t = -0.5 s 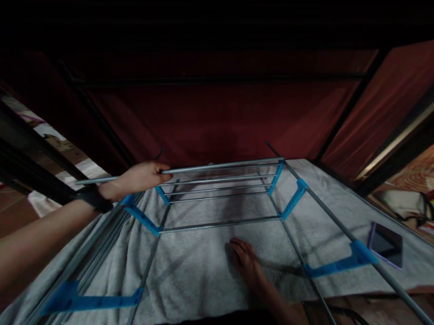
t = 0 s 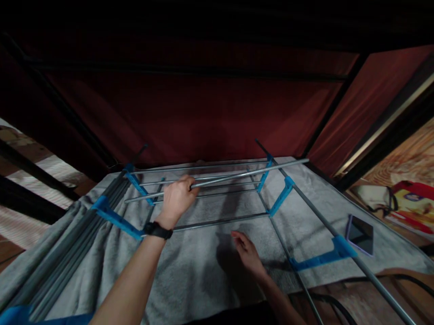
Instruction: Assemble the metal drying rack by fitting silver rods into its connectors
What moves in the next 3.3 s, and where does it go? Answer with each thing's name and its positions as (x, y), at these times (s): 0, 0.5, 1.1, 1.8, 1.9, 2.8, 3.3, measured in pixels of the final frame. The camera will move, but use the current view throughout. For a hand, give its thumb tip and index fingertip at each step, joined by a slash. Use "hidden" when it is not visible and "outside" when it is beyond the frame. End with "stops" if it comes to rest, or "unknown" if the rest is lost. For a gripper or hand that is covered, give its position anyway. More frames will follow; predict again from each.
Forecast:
silver metal rod: (214, 181) (195, 229) (204, 239) (205, 238) (204, 240) (202, 246) (207, 249)
left hand: (195, 187)/(194, 189) (184, 230)/(185, 233) (196, 246)/(199, 241) (198, 246)/(202, 243) (198, 247)/(202, 244) (201, 256)/(204, 251) (166, 244)/(173, 239)
right hand: (236, 240)/(231, 234) (254, 227)/(253, 219) (258, 226)/(256, 227) (256, 233)/(253, 236) (254, 236)/(252, 239) (248, 248)/(243, 239) (247, 251)/(244, 236)

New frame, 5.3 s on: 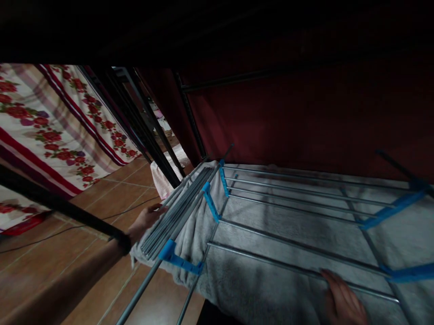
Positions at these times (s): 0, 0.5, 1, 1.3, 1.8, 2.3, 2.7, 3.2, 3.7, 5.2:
silver metal rod: hidden hidden hidden (332, 153) (298, 231) (282, 254) (279, 256) (276, 254) (275, 248) (280, 235)
right hand: (328, 296)/(322, 274) (327, 292)/(320, 271) (327, 290)/(318, 268) (328, 291)/(319, 268) (334, 294)/(327, 272) (354, 269)/(357, 260) (365, 268)/(362, 261) (361, 266)/(360, 262) (362, 264)/(360, 260) (355, 258)/(358, 261)

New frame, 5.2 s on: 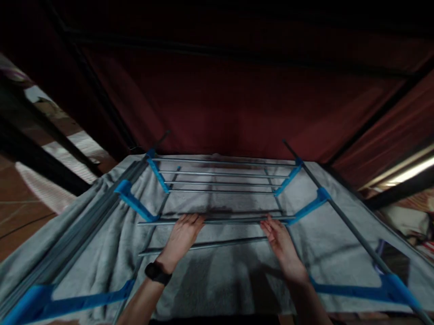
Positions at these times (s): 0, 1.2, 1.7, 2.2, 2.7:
right hand: (270, 222)/(272, 223) (251, 221)/(248, 220) (185, 216)/(177, 217) (170, 223)/(168, 224) (165, 223)/(158, 215)

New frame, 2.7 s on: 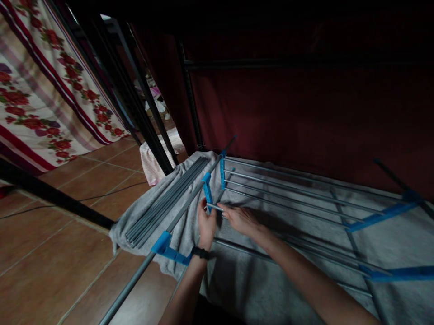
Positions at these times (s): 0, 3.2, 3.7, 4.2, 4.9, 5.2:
silver metal rod: (285, 237) (268, 232) (278, 231) (279, 227) (286, 229) (286, 231)
metal drying rack with blue connectors: (279, 227) (274, 221) (282, 225) stops
left hand: (211, 208)/(207, 201) (222, 196)/(216, 198) (217, 199)/(215, 200) unknown
right hand: (224, 215)/(218, 206) (210, 216)/(211, 217) (213, 208)/(204, 202) (214, 203)/(205, 194) (217, 200)/(210, 194) (218, 202)/(211, 196)

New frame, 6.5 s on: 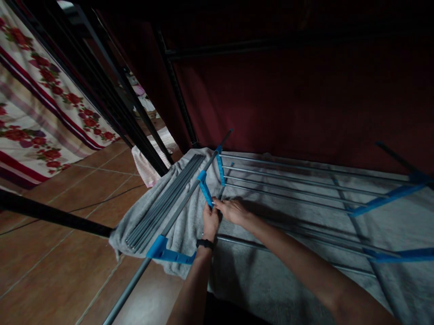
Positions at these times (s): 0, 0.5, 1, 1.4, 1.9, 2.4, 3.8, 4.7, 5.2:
silver metal rod: (292, 227) (291, 227) (293, 229) (293, 229) (293, 227) (291, 226) (292, 226) (286, 223) (281, 220)
metal drying rack with blue connectors: (285, 221) (284, 221) (285, 221) (285, 222) (285, 219) (284, 219) (285, 219) (283, 215) (276, 208)
right hand: (219, 207)/(212, 199) (218, 207)/(213, 202) (220, 207)/(214, 201) (217, 207)/(214, 204) (224, 210)/(225, 203) (229, 210)/(233, 210) (229, 210)/(232, 210) (248, 217)/(245, 212) (246, 213)/(246, 211)

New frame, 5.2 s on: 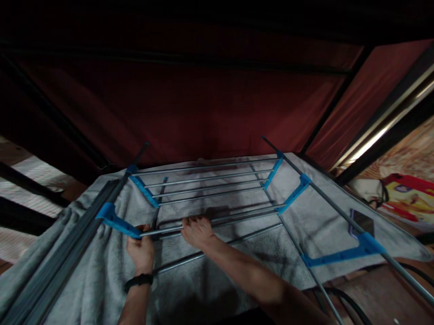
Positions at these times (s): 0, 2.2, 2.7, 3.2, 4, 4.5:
left hand: (149, 227)/(146, 230) (140, 160)/(141, 169) (140, 163)/(141, 172) (139, 163)/(143, 171) stops
right hand: (184, 229)/(185, 226) (166, 182)/(161, 174) (152, 180)/(151, 179) (152, 178)/(153, 178) (150, 179)/(152, 178) (154, 178)/(156, 175)

